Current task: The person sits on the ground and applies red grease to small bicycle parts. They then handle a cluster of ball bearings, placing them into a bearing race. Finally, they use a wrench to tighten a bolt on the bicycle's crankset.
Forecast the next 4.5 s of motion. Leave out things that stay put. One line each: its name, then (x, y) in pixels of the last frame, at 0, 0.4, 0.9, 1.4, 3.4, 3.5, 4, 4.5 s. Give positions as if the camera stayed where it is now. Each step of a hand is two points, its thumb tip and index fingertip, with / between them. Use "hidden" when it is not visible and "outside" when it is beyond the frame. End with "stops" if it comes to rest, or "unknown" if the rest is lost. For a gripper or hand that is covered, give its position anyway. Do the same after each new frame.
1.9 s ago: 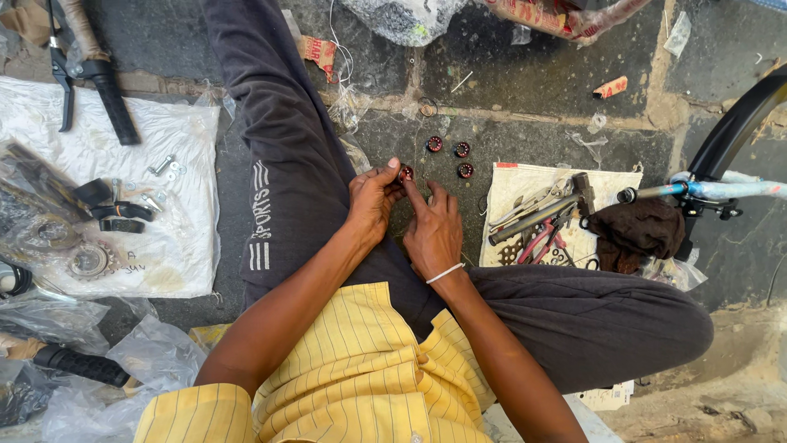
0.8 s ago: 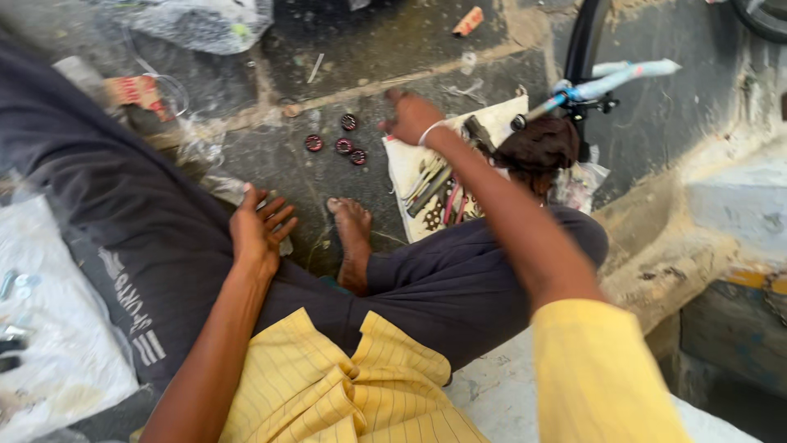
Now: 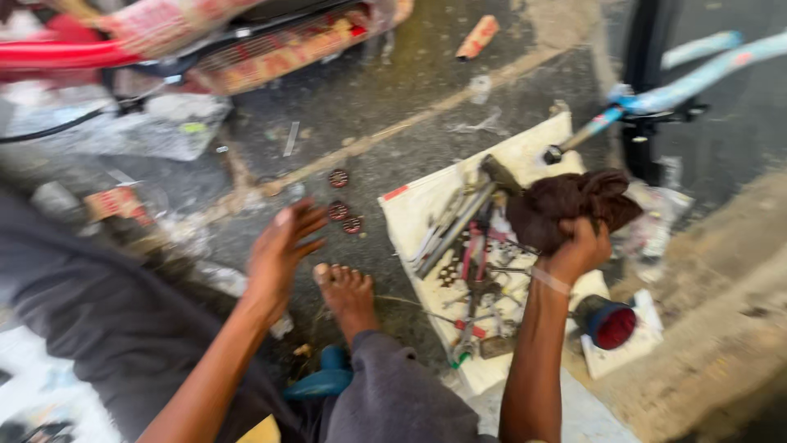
dark brown rag: (568, 207) (320, 209) (191, 202) (232, 239) hidden hidden (199, 298) (575, 228)
left hand: (290, 214)/(316, 204) (362, 285)/(347, 259) (200, 264)/(259, 218) (220, 294)/(222, 222) (123, 290)/(123, 267) (105, 285)/(117, 260) (228, 313)/(228, 280) (37, 377)/outside
right hand: (564, 223)/(576, 211) (357, 219)/(346, 195) (224, 233)/(238, 185) (213, 250)/(219, 196) unknown

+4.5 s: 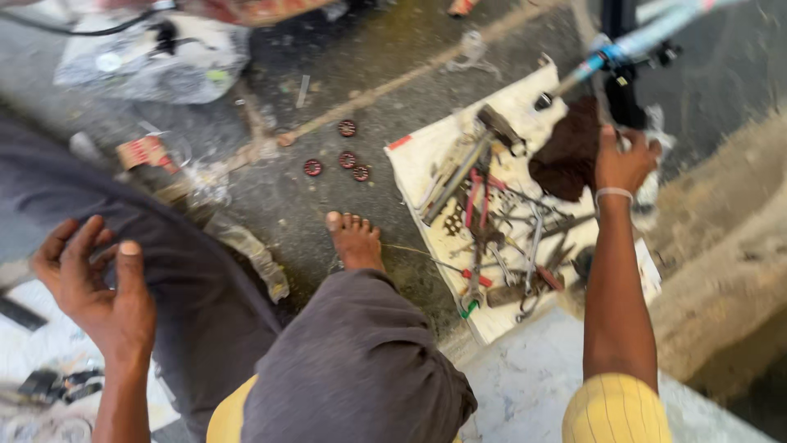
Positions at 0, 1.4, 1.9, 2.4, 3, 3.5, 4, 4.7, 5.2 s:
dark brown rag: (569, 154) hidden hidden hidden (525, 185) stops
greased bearing cup: (362, 174) (362, 174) (362, 174) (362, 174) (362, 174) (362, 174) (366, 156) (378, 111) hidden
left hand: (130, 241)/(99, 222) outside outside outside outside unknown

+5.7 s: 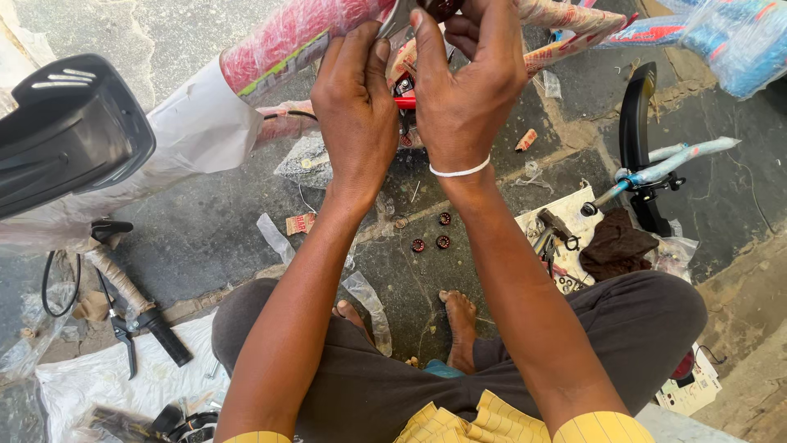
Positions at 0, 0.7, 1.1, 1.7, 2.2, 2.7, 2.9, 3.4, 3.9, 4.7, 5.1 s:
greased bearing cup: (440, 6) hidden hidden hidden hidden hidden hidden (420, 2) (422, 2) (425, 2) outside
silver metal crank: (393, 21) (380, 27) (376, 26) (381, 23) (378, 22) (374, 22) (378, 22) stops
left hand: (380, 41)/(378, 28) (368, 45)/(345, 56) (365, 43)/(344, 51) stops
right hand: (419, 10)/outside outside outside/(442, 2) outside outside outside outside outside outside outside outside

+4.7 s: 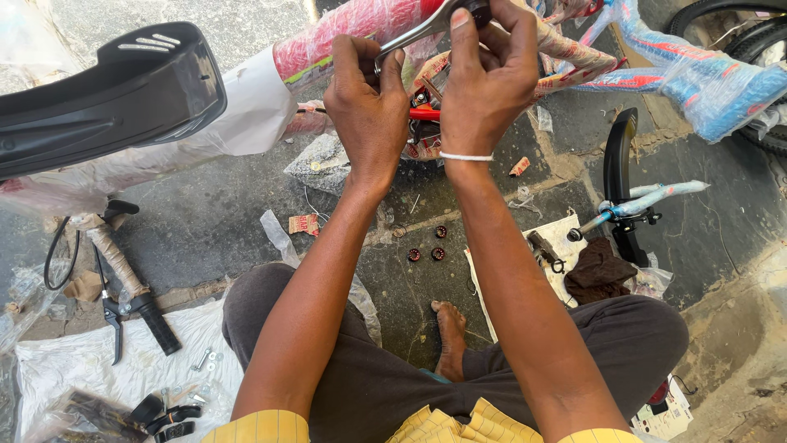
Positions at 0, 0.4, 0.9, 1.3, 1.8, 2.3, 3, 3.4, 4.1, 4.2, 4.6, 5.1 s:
right hand: (464, 11)/(483, 8) (474, 2)/(487, 10) (484, 2)/(492, 4) (456, 22)/(486, 0) (469, 8)/(465, 23) (473, 3)/(468, 19) (452, 17)/(480, 4) (464, 13)/(477, 17) outside/(470, 20) outside/(469, 21) (481, 3)/(471, 17) (483, 3)/(475, 14)

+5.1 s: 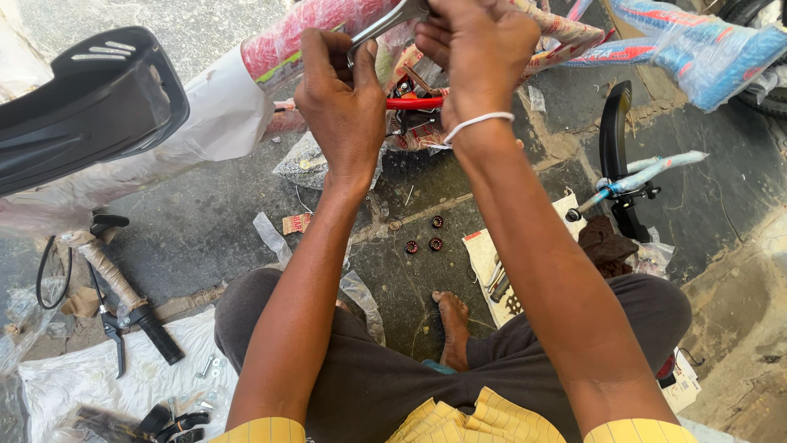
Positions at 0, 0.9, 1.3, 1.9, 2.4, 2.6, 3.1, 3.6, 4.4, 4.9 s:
right hand: outside outside/(441, 10) (423, 15)/outside outside/(438, 2) outside/(439, 1) (435, 0)/(438, 7) (422, 1)/outside outside/(430, 18) outside (428, 2)/(442, 27)

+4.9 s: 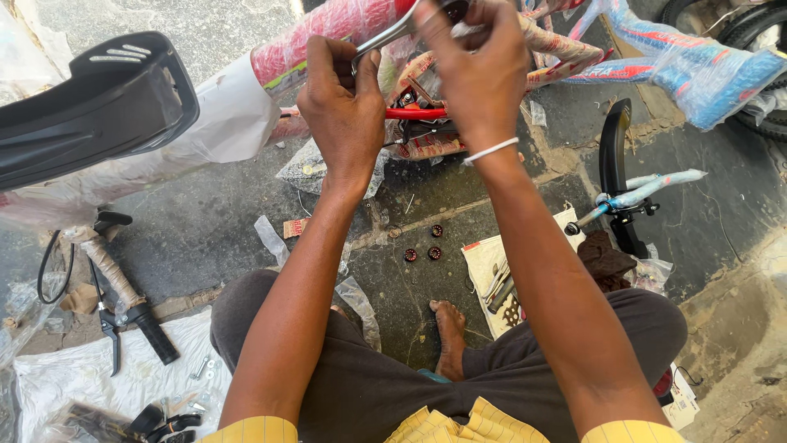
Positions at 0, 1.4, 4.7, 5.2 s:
flat steel spanner: hidden hidden (528, 296) (534, 313)
right hand: (438, 8)/(451, 32) (457, 15)/(469, 25) (558, 311)/(560, 303) (544, 338)/(547, 332)

